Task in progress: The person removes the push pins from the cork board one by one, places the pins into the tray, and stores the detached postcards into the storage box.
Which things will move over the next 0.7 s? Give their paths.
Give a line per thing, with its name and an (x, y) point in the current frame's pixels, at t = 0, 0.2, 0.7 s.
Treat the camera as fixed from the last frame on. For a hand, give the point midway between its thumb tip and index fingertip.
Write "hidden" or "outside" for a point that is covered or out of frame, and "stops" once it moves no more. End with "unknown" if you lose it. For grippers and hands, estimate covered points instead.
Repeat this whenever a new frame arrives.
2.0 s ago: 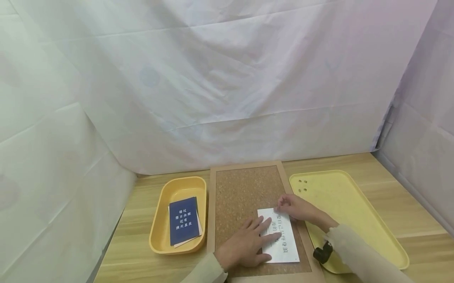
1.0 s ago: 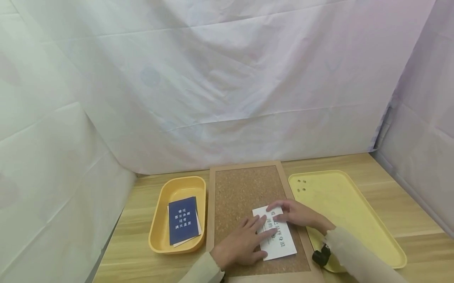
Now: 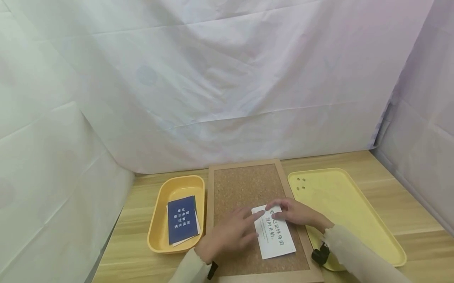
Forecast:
left hand: (263, 224) (259, 221) (249, 216)

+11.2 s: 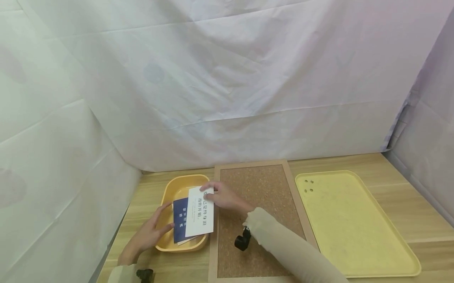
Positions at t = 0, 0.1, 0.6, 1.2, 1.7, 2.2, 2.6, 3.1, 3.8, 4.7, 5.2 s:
white postcard with dark Chinese text: (200, 211) (199, 211) (195, 210) (191, 213) (190, 215) (189, 216) (190, 215) (189, 216) (190, 216) (187, 221) (187, 224)
right hand: (201, 195) (200, 195) (196, 194) (191, 197) (189, 200) (189, 201) stops

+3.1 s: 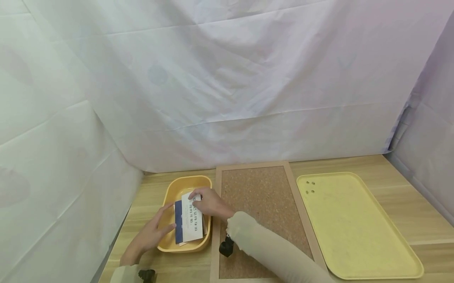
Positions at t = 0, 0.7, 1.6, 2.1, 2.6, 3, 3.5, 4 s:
white postcard with dark Chinese text: (192, 216) (192, 217) (189, 221) stops
right hand: (191, 203) (191, 203) (190, 204) (190, 205) (189, 207) (190, 206) (199, 204) (221, 203)

